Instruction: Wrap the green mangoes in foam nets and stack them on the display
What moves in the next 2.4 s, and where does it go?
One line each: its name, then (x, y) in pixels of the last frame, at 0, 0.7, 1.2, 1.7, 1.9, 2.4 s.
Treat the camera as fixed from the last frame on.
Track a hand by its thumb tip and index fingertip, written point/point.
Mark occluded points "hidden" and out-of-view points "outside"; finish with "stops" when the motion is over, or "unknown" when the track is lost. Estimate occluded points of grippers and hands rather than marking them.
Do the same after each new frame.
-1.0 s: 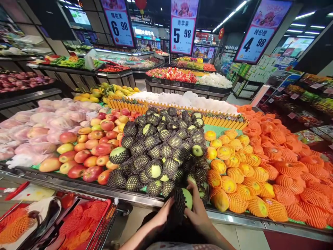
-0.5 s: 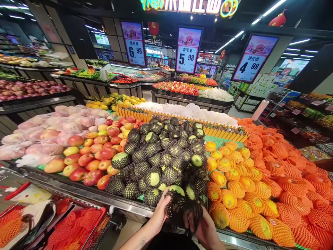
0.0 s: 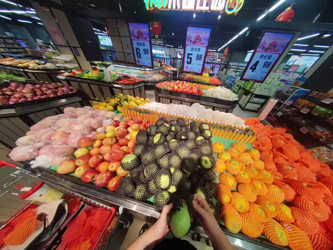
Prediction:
green mango in black foam net: (180, 218) (167, 183) (163, 163) stops
green mango in black foam net: (130, 162) (130, 162) (130, 162) (130, 162) (132, 163) (135, 172)
left hand: (169, 201)/(183, 209) (130, 180)/(133, 180) (94, 176)/(99, 176) (112, 171)/(114, 161) (124, 167)/(126, 153) (130, 180)/(129, 159)
right hand: (193, 201)/(191, 203) (152, 177)/(163, 170) (143, 165)/(156, 151) (142, 169)/(150, 157) (156, 176)/(167, 169) (135, 199)/(156, 181)

